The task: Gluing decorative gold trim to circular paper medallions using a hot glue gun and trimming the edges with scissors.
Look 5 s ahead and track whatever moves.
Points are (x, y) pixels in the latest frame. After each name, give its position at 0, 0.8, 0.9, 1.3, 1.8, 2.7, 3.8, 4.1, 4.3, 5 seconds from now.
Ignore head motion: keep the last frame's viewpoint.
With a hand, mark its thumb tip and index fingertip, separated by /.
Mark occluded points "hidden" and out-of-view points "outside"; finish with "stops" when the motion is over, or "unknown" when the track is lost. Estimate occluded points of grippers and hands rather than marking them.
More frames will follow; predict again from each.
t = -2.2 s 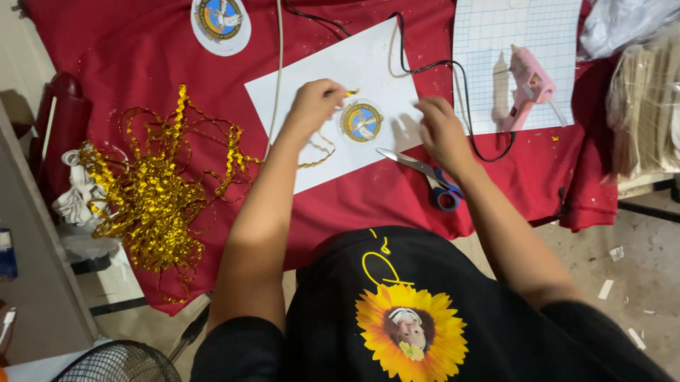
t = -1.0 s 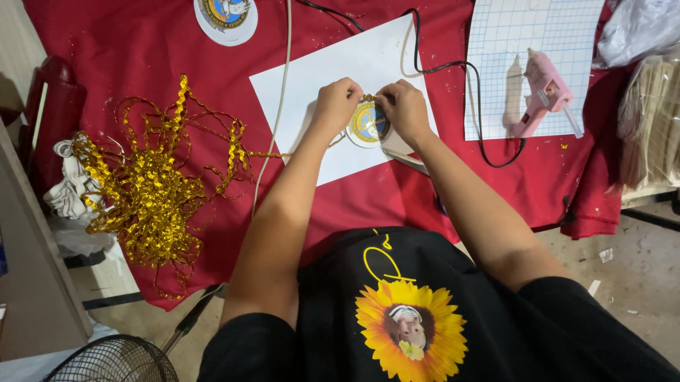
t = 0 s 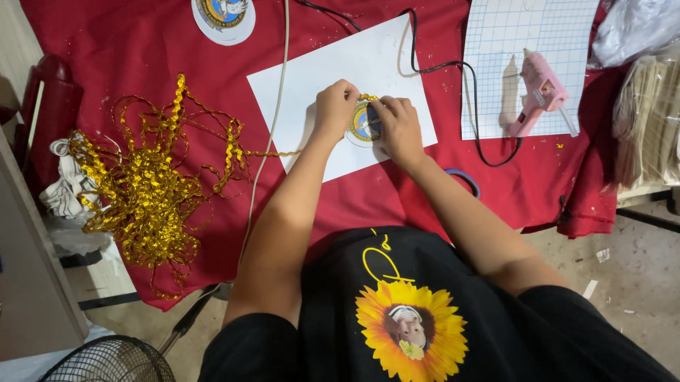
left hand: (355, 90)/(355, 93) (353, 89)/(351, 92) (352, 91)/(351, 94) (351, 93)/(351, 95) (349, 95)/(347, 97) (351, 99)/(345, 100) stops
right hand: (383, 120)/(374, 100) (380, 122)/(371, 93) (379, 121)/(372, 93) (374, 126)/(366, 95) (377, 124)/(363, 95) (377, 124)/(361, 97) (385, 114)/(385, 108) (370, 125)/(370, 116) (370, 126)/(369, 115) (440, 66)/(442, 64)

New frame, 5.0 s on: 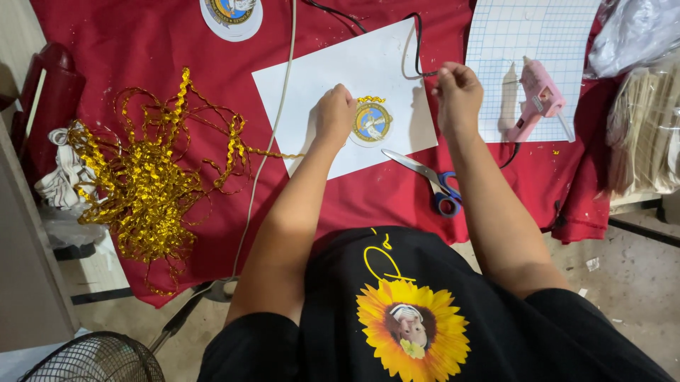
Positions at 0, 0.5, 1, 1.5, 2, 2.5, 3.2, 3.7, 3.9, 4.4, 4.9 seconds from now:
left hand: (354, 101)/(347, 101) (356, 102)/(351, 100) (356, 105)/(354, 103) (356, 102)/(354, 103) (357, 98)/(356, 101) (352, 98)/(352, 101) (362, 101)/(359, 99) (361, 100)/(359, 100) (362, 103)/(361, 100) (360, 101)/(361, 100) (368, 106)/(365, 102)
right hand: (445, 69)/(447, 66) (410, 87)/(407, 84) (386, 98)/(381, 82) (376, 101)/(377, 99) (379, 96)/(377, 99) (428, 56)/(425, 62) (375, 102)/(371, 93) (374, 97)/(369, 96) (378, 90)/(370, 91) (462, 52)/(455, 73) (389, 99)/(385, 101)

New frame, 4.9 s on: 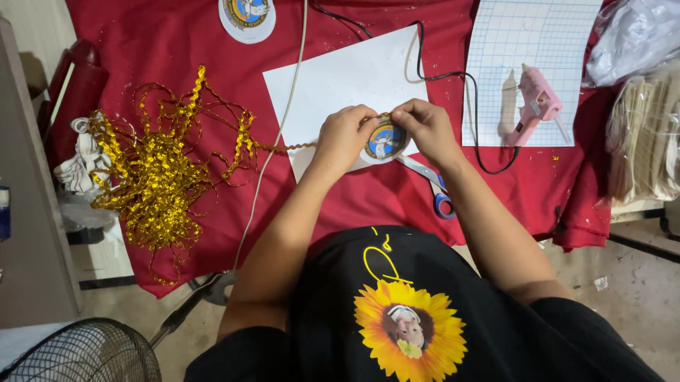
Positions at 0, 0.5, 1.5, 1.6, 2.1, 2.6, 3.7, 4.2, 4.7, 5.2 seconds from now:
round paper medallion with dove emblem: (385, 139) (375, 143) (386, 104) (392, 97) (363, 108) stops
gold wavy trim strand: (382, 116) (382, 114) (359, 113) (362, 110) (398, 139) (330, 121) (335, 118) (343, 114) (342, 112) (348, 124)
pink hot glue gun: (538, 101) (538, 101) (538, 101) (538, 101) (538, 101) (538, 101) (538, 101) (557, 98) (565, 94) (493, 99)
left hand: (376, 121)/(372, 117) (371, 118)/(370, 111) (345, 165)/(337, 149) (331, 175)/(326, 160) (380, 157)/(380, 149) (326, 142)/(321, 129) (346, 136)/(350, 129) (352, 133)/(353, 128) (351, 134)/(351, 127) (349, 128)/(347, 125)
right hand: (395, 115)/(392, 116) (398, 126)/(396, 124) (404, 103)/(407, 99) (411, 97)/(415, 93) (400, 99)/(398, 95) (345, 177)/(343, 179) (435, 155)/(429, 146) (535, 130)/(551, 123) (540, 112)/(550, 103) (484, 125)/(481, 117)

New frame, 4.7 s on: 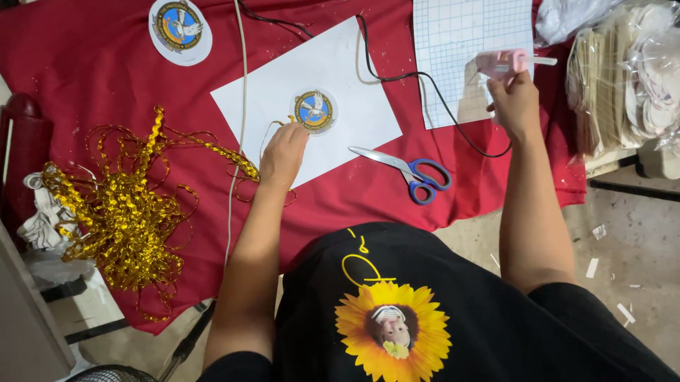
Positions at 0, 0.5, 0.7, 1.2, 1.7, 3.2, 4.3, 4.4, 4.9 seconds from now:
gold wavy trim strand: (291, 119) (302, 129) stops
pink hot glue gun: (504, 65) (425, 89) (361, 120) (337, 125) (335, 122) (337, 121) (349, 120) (352, 119) (358, 117)
right hand: (493, 81)/(503, 70) (435, 107)/(432, 99) (371, 132)/(369, 136) (347, 134)/(352, 137) (344, 131)/(351, 134) (346, 130)/(353, 135) (357, 128)/(364, 138) (359, 128)/(365, 137) (364, 125)/(372, 135)

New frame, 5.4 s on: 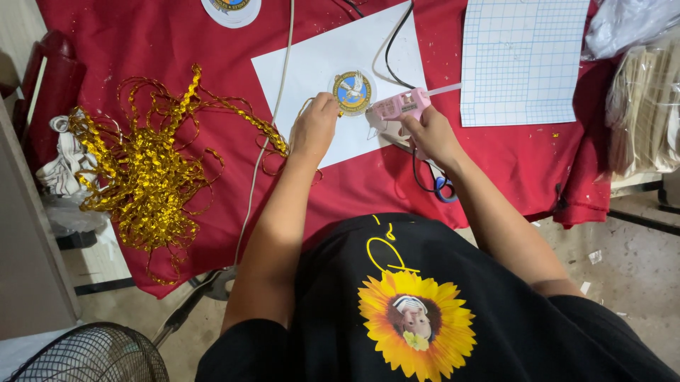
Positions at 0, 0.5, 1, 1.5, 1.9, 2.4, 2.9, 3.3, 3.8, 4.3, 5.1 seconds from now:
gold wavy trim strand: (339, 114) (340, 112) (336, 107) (334, 113) (338, 121) (344, 112) (347, 117) (356, 122) (358, 114) (359, 111) (359, 105)
pink hot glue gun: (403, 106) (400, 105) (520, 94) (536, 81) stops
left hand: (336, 111)/(334, 108) (336, 110)/(336, 108) (339, 118)/(338, 111) (337, 132)/(329, 98) (318, 124)/(316, 113) (341, 146)/(337, 144) (338, 134)/(341, 117) (338, 134)/(345, 113) (340, 134)/(347, 112) (341, 134)/(350, 111) (346, 129)/(356, 108)
right hand: (404, 116)/(409, 125) (399, 119)/(411, 114) (504, 109)/(509, 108) (531, 134)/(555, 125) (395, 160)/(391, 155) (357, 119)/(353, 139) (356, 128)/(355, 139) (365, 132)/(368, 130) (378, 115)/(379, 114) (379, 109)/(380, 110) (378, 99)/(381, 101)

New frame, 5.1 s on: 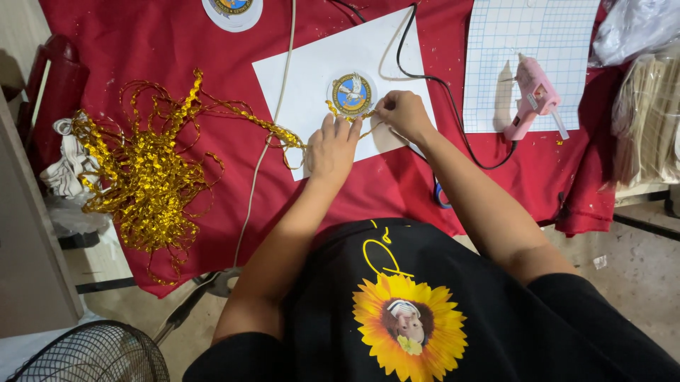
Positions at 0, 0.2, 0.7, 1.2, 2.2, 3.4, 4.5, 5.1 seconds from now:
right hand: (379, 111)/(383, 112) (379, 109)/(382, 107) (377, 111)/(380, 108) (374, 113)/(378, 109) (379, 111)/(384, 96) (371, 140)/(362, 118) (404, 113)/(404, 117) (380, 103)/(384, 101)

